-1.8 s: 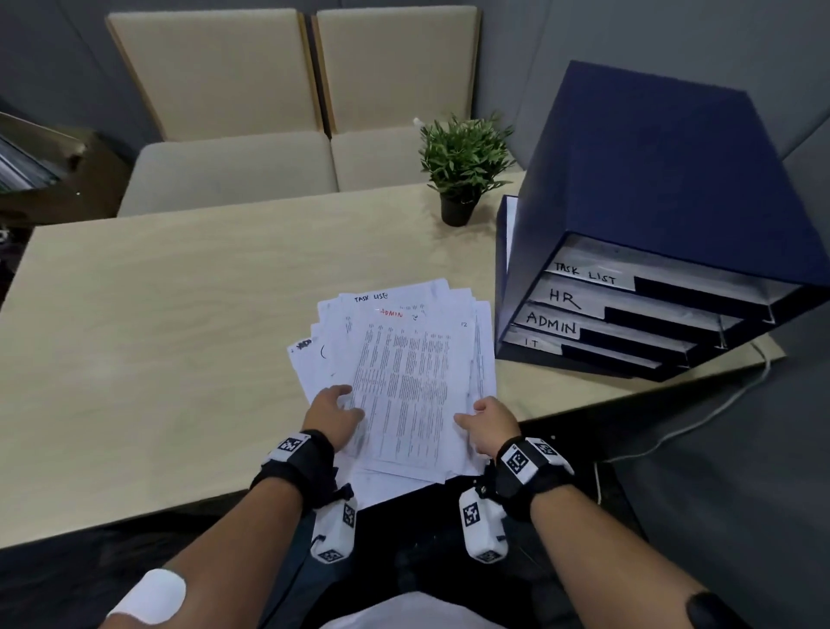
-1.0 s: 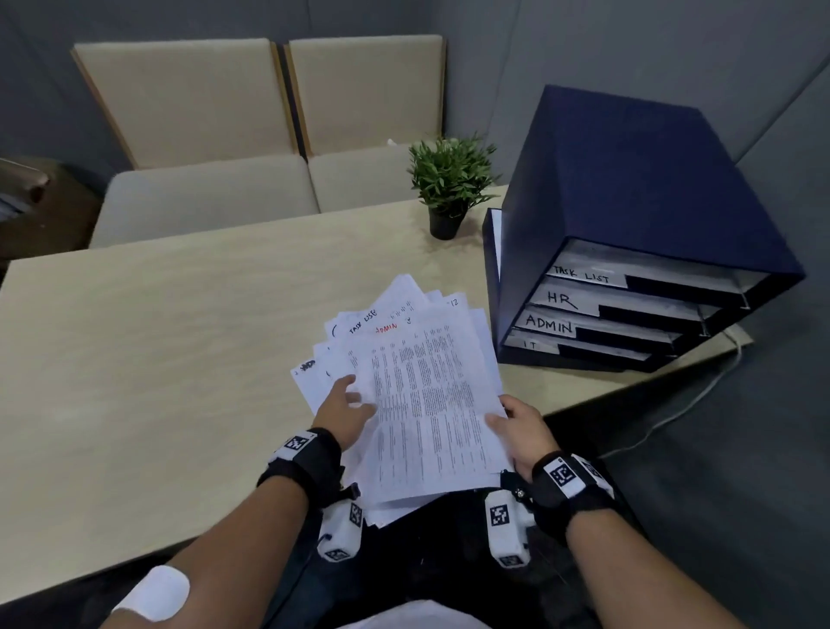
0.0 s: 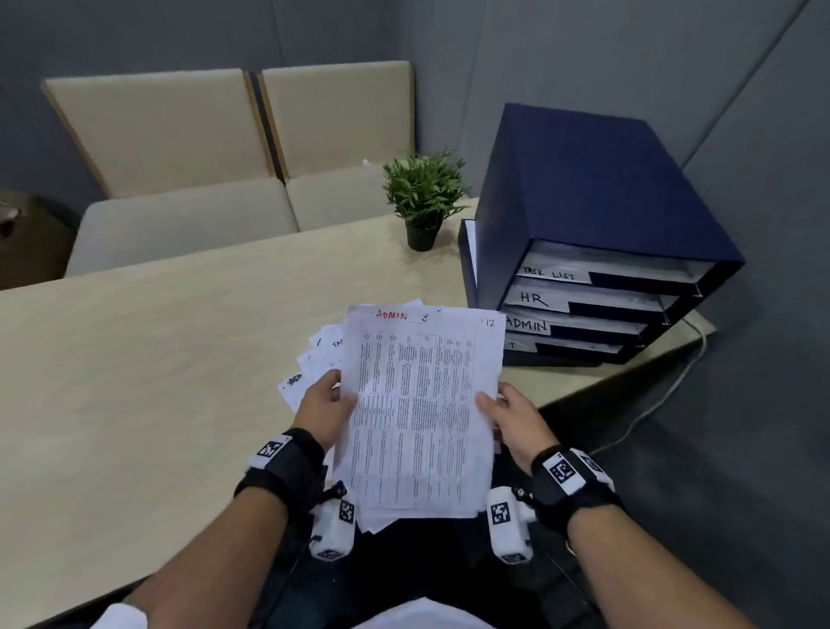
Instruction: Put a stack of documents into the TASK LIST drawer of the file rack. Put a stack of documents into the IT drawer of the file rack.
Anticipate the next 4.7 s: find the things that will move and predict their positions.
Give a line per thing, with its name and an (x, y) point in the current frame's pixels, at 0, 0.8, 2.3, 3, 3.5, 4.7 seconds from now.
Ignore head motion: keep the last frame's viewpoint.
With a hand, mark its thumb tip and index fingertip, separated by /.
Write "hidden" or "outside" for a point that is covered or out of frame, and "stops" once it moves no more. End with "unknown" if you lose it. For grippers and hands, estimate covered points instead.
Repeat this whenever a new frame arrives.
document stack with red ADMIN heading: (418, 410) (569, 400) hidden hidden hidden hidden
document stack marked TASK LIST: (353, 329) (353, 329) (353, 329) (393, 397) (389, 402) (536, 391)
left hand: (353, 397)/(361, 382) (509, 383)/(510, 363) (495, 347)/(490, 335) (364, 418)/(351, 403) (359, 435)/(346, 415) (476, 353)/(478, 331)
right hand: (477, 397)/(476, 388) (627, 387)/(617, 379) (600, 328)/(598, 325) (452, 386)/(453, 381) (433, 405)/(442, 388) (614, 369)/(597, 357)

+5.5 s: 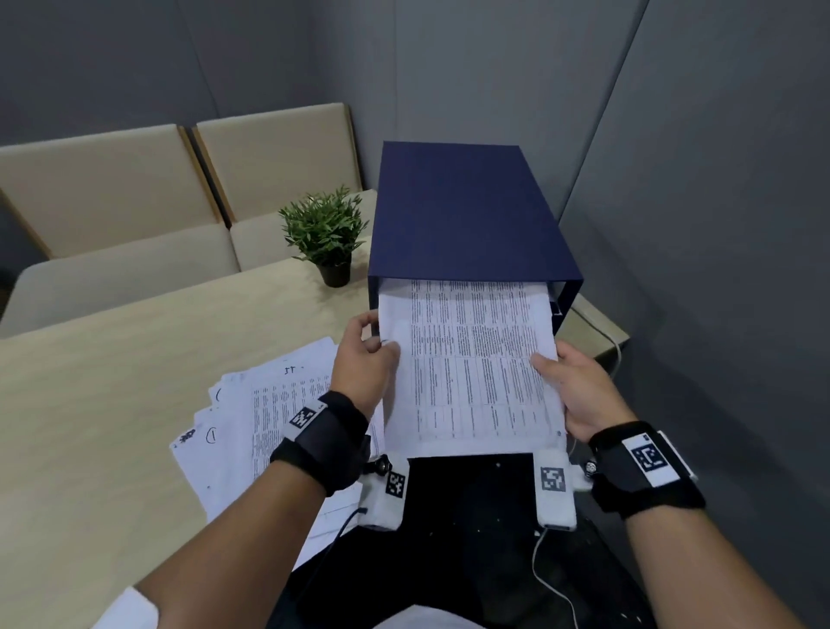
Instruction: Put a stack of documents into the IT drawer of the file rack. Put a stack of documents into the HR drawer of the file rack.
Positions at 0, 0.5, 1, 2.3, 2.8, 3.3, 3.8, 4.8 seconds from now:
document stack marked TASK LIST: (469, 353) (468, 312) (466, 288) hidden hidden hidden hidden hidden
document stack marked IT: (275, 410) (275, 410) (275, 410) (304, 434) (300, 438) (312, 442) (373, 479) (451, 413)
left hand: (393, 346)/(387, 317) (401, 339)/(391, 301) (394, 316)/(384, 303) (261, 456)/(249, 434) (259, 461)/(241, 431) (245, 432)/(235, 413) (314, 444)/(311, 428) (396, 406)/(393, 398)
right hand: (532, 354)/(519, 342) (523, 340)/(510, 335) (522, 297)/(522, 290) (354, 430)/(374, 417) (353, 435)/(360, 432) (377, 444)/(364, 427) (425, 438)/(415, 428) (503, 427)/(492, 421)

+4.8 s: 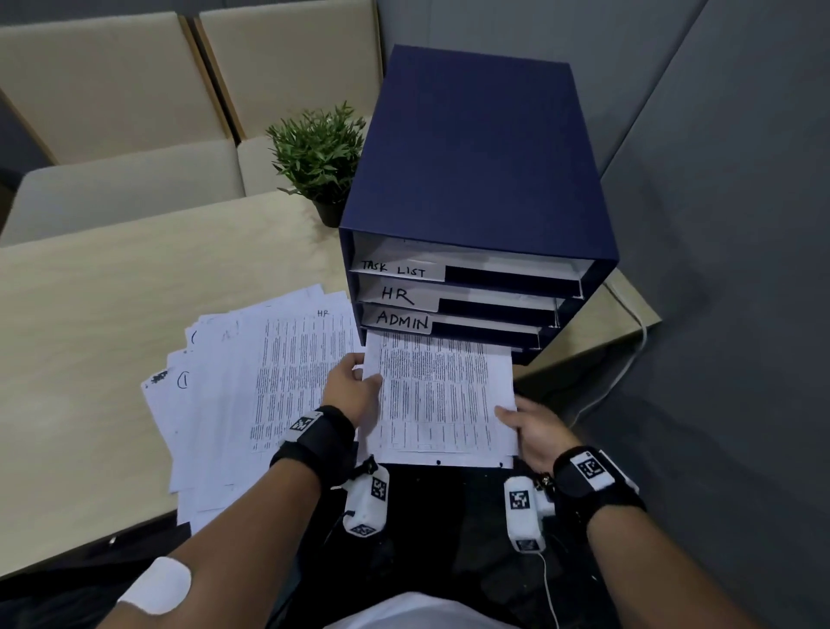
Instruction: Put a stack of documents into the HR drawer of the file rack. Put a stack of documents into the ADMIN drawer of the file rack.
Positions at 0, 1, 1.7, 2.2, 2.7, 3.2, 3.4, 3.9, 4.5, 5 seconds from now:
document stack marked HR: (288, 379) (288, 379) (288, 379) (227, 387) (209, 376) (224, 382) (236, 400) (386, 477) (487, 422) (476, 374)
left hand: (376, 376)/(375, 365) (351, 380)/(346, 359) (262, 398)/(259, 382) (230, 413)/(227, 389) (228, 413)/(221, 380) (223, 369)/(224, 350) (221, 380)/(223, 362) (320, 380)/(317, 382) (385, 363)/(390, 349) (377, 365)/(382, 331)
right hand: (494, 411)/(483, 402) (494, 355)/(486, 351) (385, 388)/(383, 388) (337, 395)/(365, 382) (337, 391)/(331, 387) (366, 389)/(365, 387) (380, 392)/(371, 382) (467, 379)/(449, 370) (543, 359)/(529, 359) (533, 340)/(523, 331)

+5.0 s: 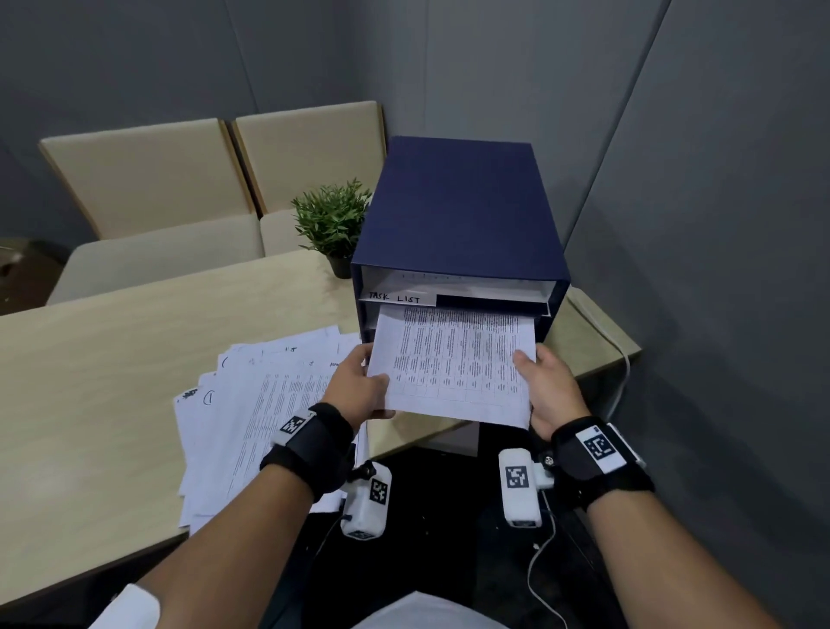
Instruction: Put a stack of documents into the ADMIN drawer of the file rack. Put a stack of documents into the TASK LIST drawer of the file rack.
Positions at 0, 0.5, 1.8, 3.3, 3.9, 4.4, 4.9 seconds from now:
document stack marked HR: (454, 355) (447, 328) hidden hidden hidden hidden hidden
document stack with black Admin heading: (270, 412) (270, 412) (263, 427) (318, 447) (428, 407) (445, 364) (443, 347)
left hand: (382, 376)/(386, 348) (376, 342)/(372, 330) (221, 447)/(235, 426) (305, 409)/(313, 392) (385, 391)/(385, 381) (398, 359)/(394, 351) (394, 355)/(393, 350)
right hand: (513, 353)/(503, 346) (503, 346)/(503, 338) (327, 438)/(334, 439) (424, 441)/(416, 430) (506, 395)/(497, 388) (501, 387)/(494, 376) (493, 366)/(491, 363)

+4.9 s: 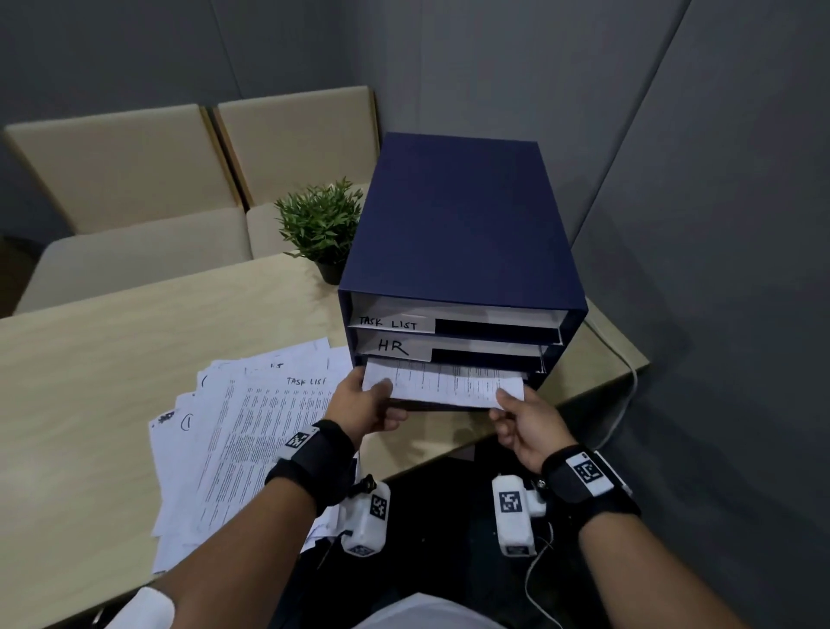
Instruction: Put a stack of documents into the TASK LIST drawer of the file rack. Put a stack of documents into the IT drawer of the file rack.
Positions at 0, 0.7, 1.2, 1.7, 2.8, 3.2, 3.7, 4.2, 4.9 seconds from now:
document stack marked TASK LIST: (259, 438) (259, 438) (259, 438) (259, 457) (269, 449) (315, 454) (439, 416) (457, 362) (443, 313)
left hand: (388, 383)/(387, 377) (320, 418)/(320, 409) (212, 462)/(214, 446) (211, 475)/(218, 458) (210, 439)/(217, 430) (250, 434)/(257, 418) (361, 401)/(371, 390) (377, 387)/(381, 366) (348, 337)/(359, 339)
right hand: (496, 392)/(494, 387) (430, 402)/(429, 403) (331, 464)/(339, 462) (319, 472)/(337, 465) (332, 453)/(348, 431) (385, 427)/(376, 411) (514, 393)/(507, 384) (535, 371)/(526, 368) (512, 317)/(514, 315)

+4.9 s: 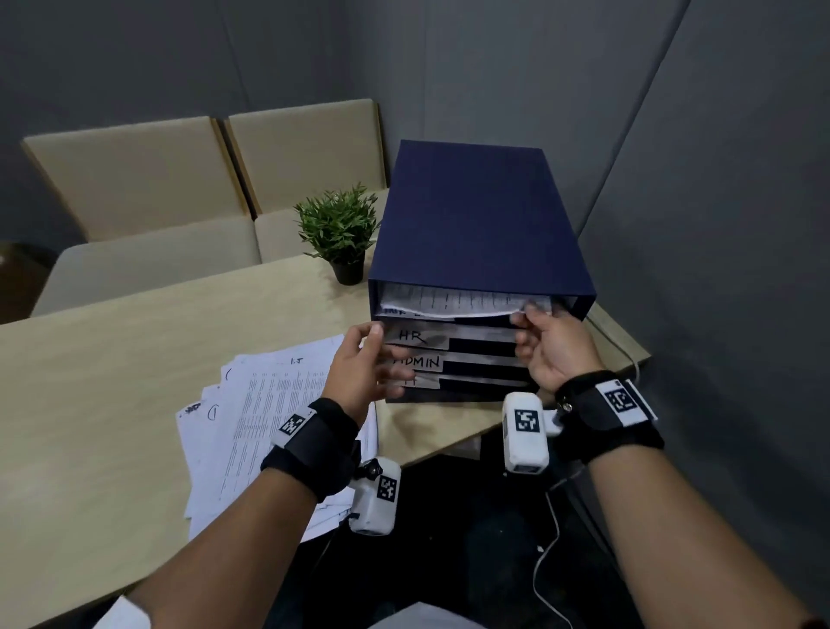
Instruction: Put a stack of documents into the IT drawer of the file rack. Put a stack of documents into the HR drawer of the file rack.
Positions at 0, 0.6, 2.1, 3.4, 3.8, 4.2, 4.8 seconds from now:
document stack marked IT: (270, 415) (270, 415) (304, 423) (427, 483) (461, 469) (458, 445) (456, 442)
left hand: (377, 323)/(386, 326) (301, 398)/(304, 392) (232, 449)/(214, 423) (365, 446)/(370, 441) (394, 436)/(398, 427) (396, 424)/(401, 414) (386, 470)/(393, 456)
right hand: (526, 306)/(528, 302) (408, 385)/(408, 385) (332, 450)/(324, 438) (483, 455)/(471, 445) (519, 439)/(507, 432) (505, 422)/(498, 416) (508, 414)/(498, 407)

